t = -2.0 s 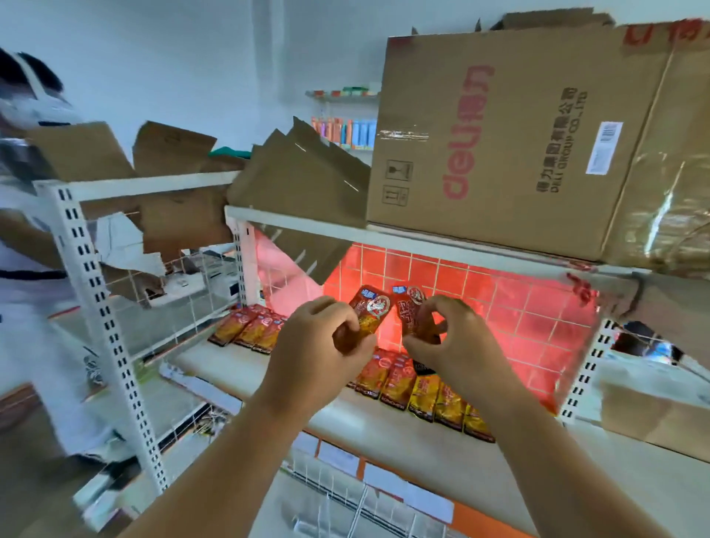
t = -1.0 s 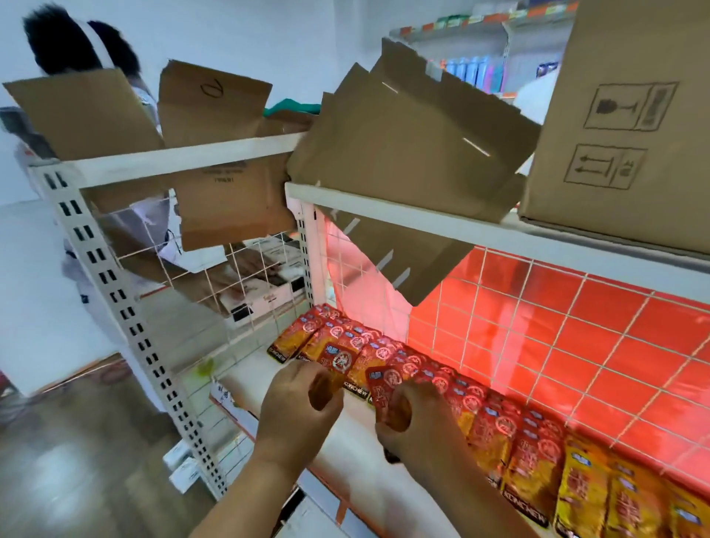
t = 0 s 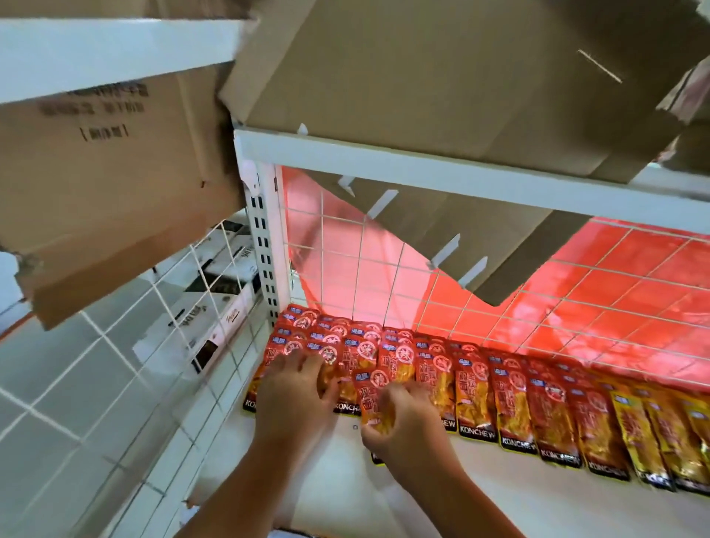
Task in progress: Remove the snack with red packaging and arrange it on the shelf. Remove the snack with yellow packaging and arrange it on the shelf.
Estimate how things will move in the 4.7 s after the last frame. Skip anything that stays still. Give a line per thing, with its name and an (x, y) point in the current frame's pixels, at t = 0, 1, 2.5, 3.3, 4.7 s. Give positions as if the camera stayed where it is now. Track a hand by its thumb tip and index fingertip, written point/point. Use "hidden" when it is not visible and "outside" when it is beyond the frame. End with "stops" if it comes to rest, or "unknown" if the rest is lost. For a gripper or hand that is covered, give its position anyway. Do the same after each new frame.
red snack packet: (324, 366) (316, 371) (343, 420) hidden hidden
red snack packet: (377, 407) (342, 381) (386, 425) hidden hidden
left hand: (336, 385)/(319, 368) (317, 382)/(315, 371) (538, 415)/(530, 371) unknown
right hand: (360, 425)/(374, 403) (334, 388)/(363, 373) (563, 434)/(567, 392) unknown

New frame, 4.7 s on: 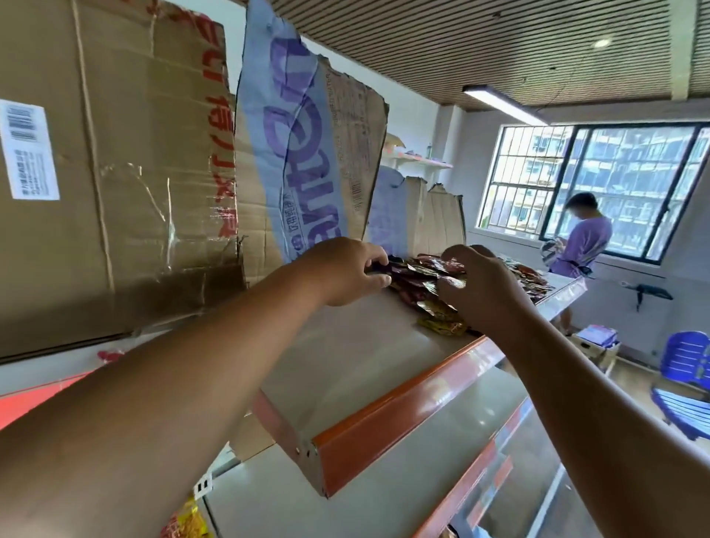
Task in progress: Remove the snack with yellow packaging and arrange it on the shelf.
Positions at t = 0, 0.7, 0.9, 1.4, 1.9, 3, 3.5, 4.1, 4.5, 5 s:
yellow snack packet: hidden hidden hidden (421, 285) (397, 263) (379, 307) (383, 293) (419, 252) (351, 291) outside
yellow snack packet: hidden hidden hidden (445, 240) (450, 234) (433, 270) (433, 279) (462, 240) (445, 267) outside
left hand: (391, 278)/(388, 261) (422, 295)/(405, 308) (418, 303)/(409, 308) (396, 282)/(400, 283) (361, 230)/(377, 238) (384, 304)/(357, 295) (377, 300)/(369, 281) (383, 276)/(378, 245) (309, 325)/(298, 270) outside
right hand: (439, 285)/(440, 261) (412, 267)/(406, 259) (402, 274)/(400, 273) (418, 235)/(420, 228) (437, 213)/(435, 195) (408, 282)/(408, 264) (411, 294)/(410, 276) (415, 262)/(418, 242) (370, 298)/(370, 259) outside

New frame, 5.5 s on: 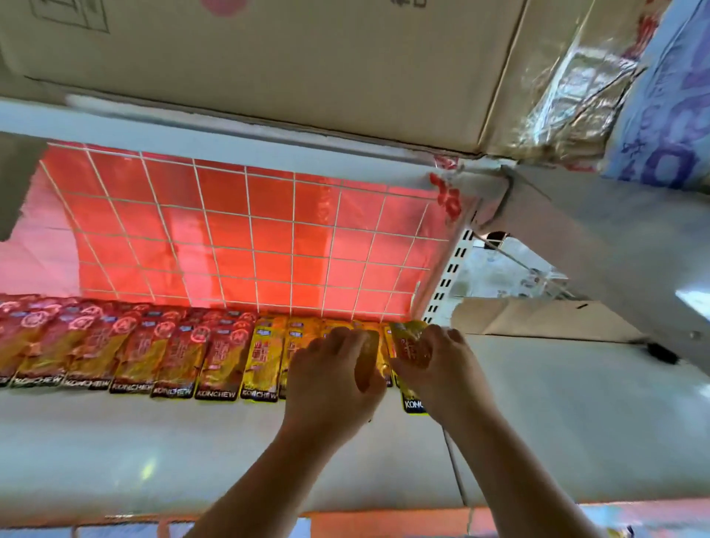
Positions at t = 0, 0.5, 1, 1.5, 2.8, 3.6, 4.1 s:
yellow snack packet: (367, 357) (377, 362) (384, 365) (382, 368) (377, 372) (377, 372) hidden
yellow snack packet: (409, 361) (420, 374) (417, 372) (403, 368) (410, 382) (410, 382) hidden
left hand: (378, 377)/(367, 344) (395, 366)/(382, 351) (389, 365)/(379, 346) (383, 387)/(374, 364) (365, 342)/(359, 304) outside outside
right hand: (389, 360)/(411, 343) (403, 368)/(424, 364) (403, 367)/(421, 363) (386, 363)/(407, 355) (365, 305)/(373, 298) outside outside

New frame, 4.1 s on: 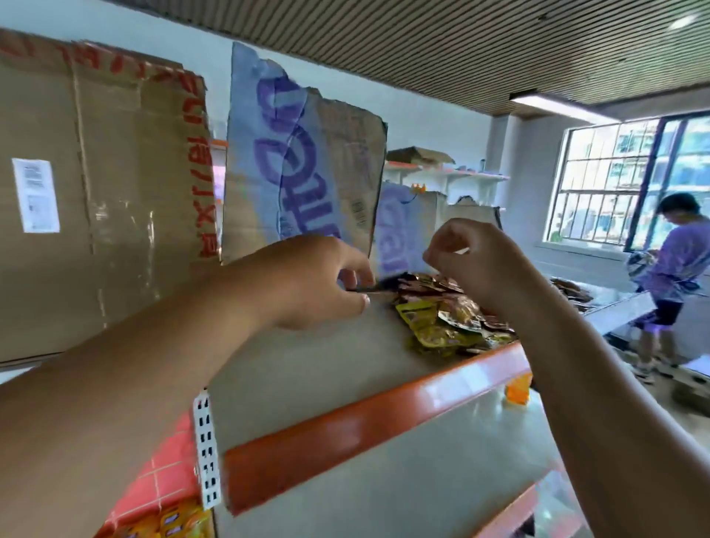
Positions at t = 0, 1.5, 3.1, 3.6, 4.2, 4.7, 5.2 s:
yellow snack packet: (425, 322) (389, 323) (352, 355) (343, 356) (331, 357) (334, 334) (272, 284)
yellow snack packet: hidden (449, 345) (372, 304) (378, 319) (390, 322) (379, 310) (324, 278)
left hand: (368, 299)/(373, 286) (367, 337)/(376, 328) (353, 327)/(334, 325) unknown
right hand: (421, 253)/(431, 258) (437, 349)/(406, 338) (386, 274)/(377, 283) (376, 330)/(358, 317) (371, 311)/(366, 318) (366, 321)/(350, 300) (307, 282)/(309, 258)

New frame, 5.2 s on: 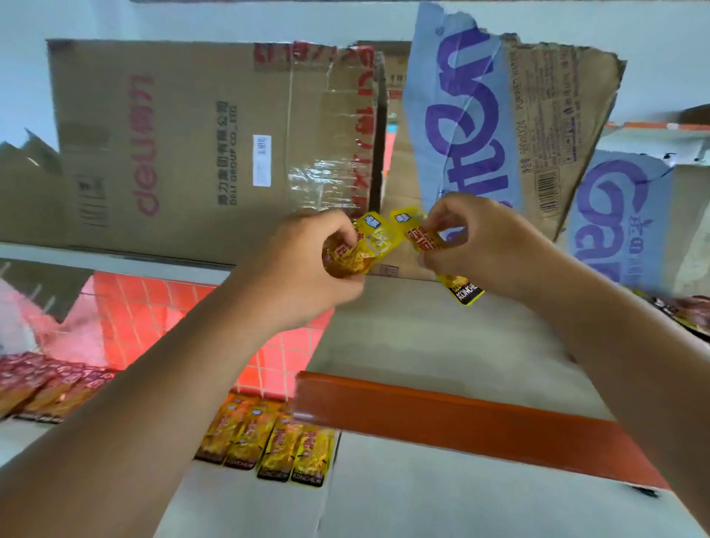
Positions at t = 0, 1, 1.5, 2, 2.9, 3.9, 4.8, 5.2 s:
yellow snack packet: (361, 246) outside outside (122, 354) (189, 422) (185, 430) (142, 431) (142, 431)
yellow snack packet: (436, 255) outside outside (156, 350) (207, 426) (205, 436) (161, 424) (161, 424)
left hand: (361, 280)/(355, 247) outside outside (139, 370)/(143, 345) (198, 435)/(205, 416) (191, 439)/(204, 417) (168, 341)/(186, 322) (124, 271)/(162, 248)
right hand: (415, 256)/(425, 231) outside (17, 339)/(34, 325) (163, 364)/(172, 351) (196, 439)/(223, 430) (201, 448)/(219, 427) (184, 344)/(193, 327) (169, 274)/(174, 247)

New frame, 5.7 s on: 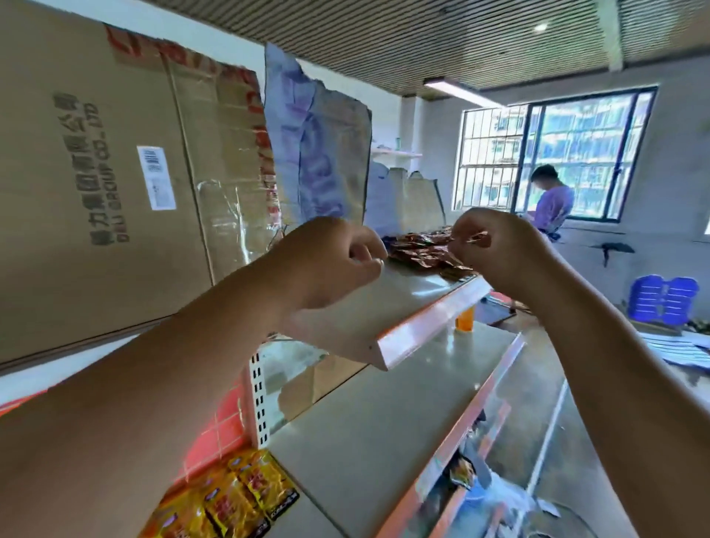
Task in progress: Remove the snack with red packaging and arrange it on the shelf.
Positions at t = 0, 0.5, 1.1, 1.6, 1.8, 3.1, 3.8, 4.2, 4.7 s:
red snack packet: hidden (443, 245) (418, 248) (380, 237) (385, 267) (363, 285) (355, 287) (313, 267) outside
red snack packet: hidden (422, 262) (422, 262) (420, 243) (401, 251) (393, 282) (390, 279) (350, 268) (88, 426)
left hand: (380, 264)/(388, 260) (440, 234)/(435, 236) (413, 245)/(410, 242) (379, 201)/(383, 207) (368, 229)/(373, 244) (384, 275)/(350, 261) (371, 293)/(355, 277) (322, 292)/(316, 267) outside
right hand: (448, 250)/(451, 242) (445, 242)/(445, 235) (442, 254)/(428, 242) (428, 222)/(419, 219) (411, 227)/(397, 221) (391, 280)/(384, 263) (394, 279)/(388, 267) (351, 276)/(356, 255) (58, 484)/(107, 429)

